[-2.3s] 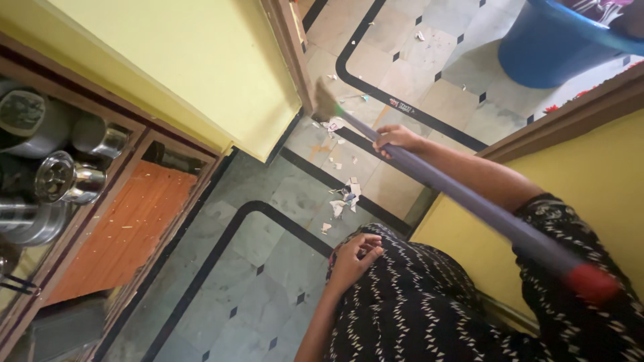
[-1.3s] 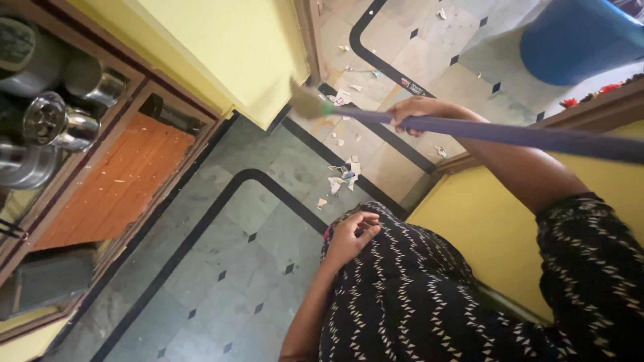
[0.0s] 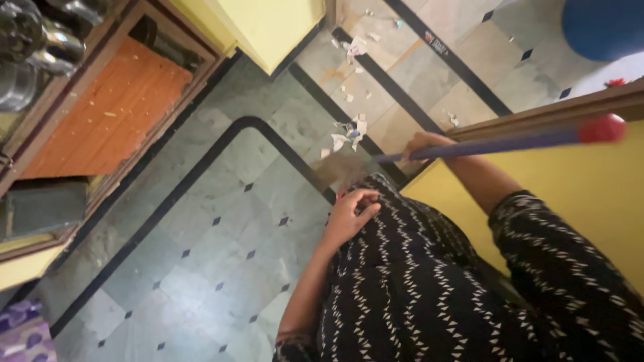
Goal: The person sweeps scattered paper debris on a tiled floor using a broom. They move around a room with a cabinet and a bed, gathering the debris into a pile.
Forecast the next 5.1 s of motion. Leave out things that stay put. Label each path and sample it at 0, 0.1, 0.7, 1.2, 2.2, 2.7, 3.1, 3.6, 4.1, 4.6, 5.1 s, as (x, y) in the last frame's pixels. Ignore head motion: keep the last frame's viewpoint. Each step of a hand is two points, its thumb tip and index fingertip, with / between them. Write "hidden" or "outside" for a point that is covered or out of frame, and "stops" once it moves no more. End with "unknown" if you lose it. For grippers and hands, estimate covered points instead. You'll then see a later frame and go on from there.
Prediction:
grass broom with purple handle: (443, 151) (450, 155) (486, 138) (521, 114) (407, 104) (365, 187) (414, 140) (481, 103) (466, 118) (399, 133) (468, 118)
pile of paper scraps: (350, 131) (349, 123) (421, 27) stops
left hand: (378, 207)/(376, 194) (384, 206)/(381, 193) (385, 211)/(382, 197) (384, 211)/(379, 197) (385, 208)/(380, 195) (389, 211)/(383, 199) (391, 210)/(384, 198) (395, 207)/(387, 196) (394, 203)/(388, 192) (388, 201)/(384, 191) (381, 204)/(376, 193)
right hand: (411, 156)/(403, 155) (411, 149)/(407, 148) (463, 99)/(461, 101) (488, 61)/(485, 68) (435, 100)/(421, 98) (344, 200)/(340, 201) (403, 145)/(405, 144) (468, 83)/(463, 87) (447, 74)/(432, 70) (374, 114)/(372, 120) (454, 89)/(454, 93)

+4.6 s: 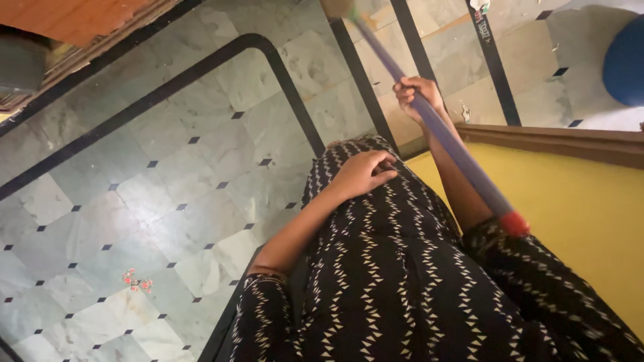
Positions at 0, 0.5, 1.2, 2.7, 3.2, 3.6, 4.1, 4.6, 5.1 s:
grass broom with purple handle: (423, 109) (497, 116) (539, 53) (538, 84) (407, 128) (420, 133) (451, 101) (377, 81) (417, 54)
left hand: (394, 176)/(392, 164) (386, 177)/(383, 164) (399, 173)/(393, 162) (406, 170)/(400, 153) (398, 163)/(390, 148) (394, 151)/(385, 138) (379, 108)/(373, 99) (365, 45)/(366, 32) (348, 18)/(350, 9)
right hand: (405, 78)/(401, 85) (496, 81)/(494, 84) (551, 68)/(540, 65) (547, 98)/(540, 93) (418, 139)/(399, 130) (407, 140)/(400, 137) (446, 105)/(442, 89) (380, 96)/(379, 89) (406, 79)/(415, 71)

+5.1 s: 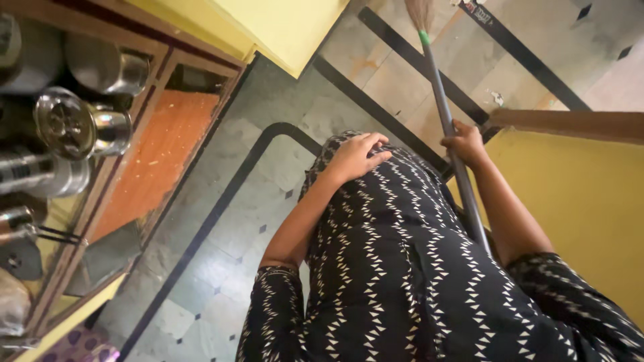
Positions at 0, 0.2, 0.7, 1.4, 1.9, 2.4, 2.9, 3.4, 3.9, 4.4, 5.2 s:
grass broom with purple handle: (445, 116) (427, 123) (456, 91) (486, 21) (451, 43) (389, 167) (399, 131) (430, 112) (425, 102) (449, 120) (493, 93)
left hand: (389, 155)/(384, 141) (393, 155)/(389, 145) (476, 106)/(475, 91) outside (454, 63)/(463, 63) (413, 89)/(425, 93) (430, 63)/(444, 64) (434, 67)/(447, 67) (425, 93)/(440, 95) (427, 84)/(439, 83) (506, 62)/(512, 58)
right hand: (444, 143)/(448, 129) (434, 163)/(436, 151) (456, 122)/(461, 105) (444, 98)/(463, 80) (382, 134)/(407, 118) (327, 182)/(344, 189) (385, 131)/(394, 135) (385, 137)/(404, 142) (388, 134)/(399, 126) (421, 133)/(433, 134) (484, 97)/(488, 91)

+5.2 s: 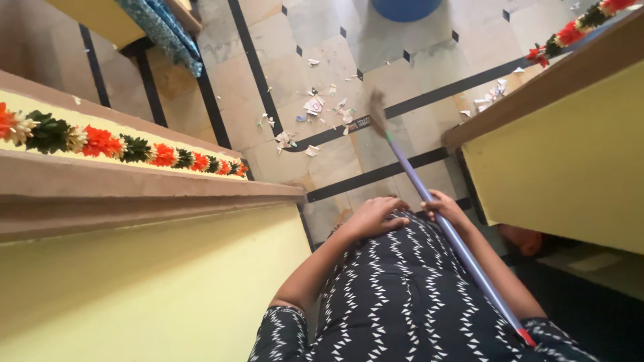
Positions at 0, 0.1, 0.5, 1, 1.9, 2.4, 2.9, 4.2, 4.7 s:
grass broom with purple handle: (425, 193) (421, 182) (420, 178) (379, 150) (368, 165) (367, 177) (380, 166) (399, 200) (389, 182)
pile of paper scraps: (314, 111) (314, 111) (314, 111) (314, 111) (281, 102) (275, 87) (285, 90) (236, 147) (236, 147)
left hand: (406, 222)/(405, 209) (406, 216)/(404, 203) (408, 207)/(403, 196) (382, 196)/(375, 187) (358, 170)/(356, 159) (233, 166)/(232, 162) (170, 176)/(169, 167) (179, 164)/(170, 158) (182, 165)/(175, 156)
right hand: (423, 204)/(421, 192) (420, 193)/(417, 180) (418, 190)/(414, 180) (388, 170)/(382, 156) (408, 183)/(391, 171) (425, 203)/(411, 191) (416, 193)/(403, 171) (451, 211)/(433, 204) (420, 202)/(404, 183)

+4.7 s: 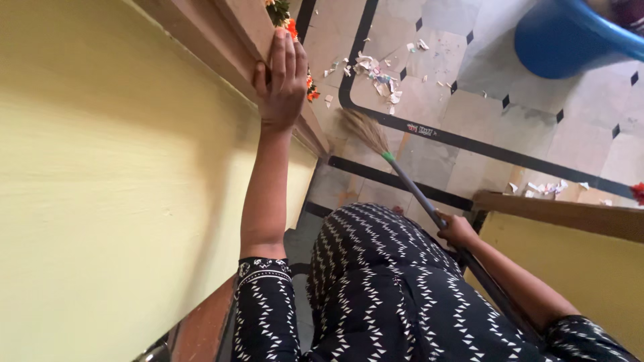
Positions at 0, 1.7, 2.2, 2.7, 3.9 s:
grass broom with purple handle: (423, 199) (451, 227) (396, 201) (387, 179) (425, 175)
pile of paper scraps: (375, 74) (375, 74) (375, 74) (375, 74) (476, 55)
right hand: (437, 234)/(434, 209) (455, 267)/(459, 246) (421, 240)/(419, 232) (413, 223)/(406, 201) (436, 225)/(441, 201)

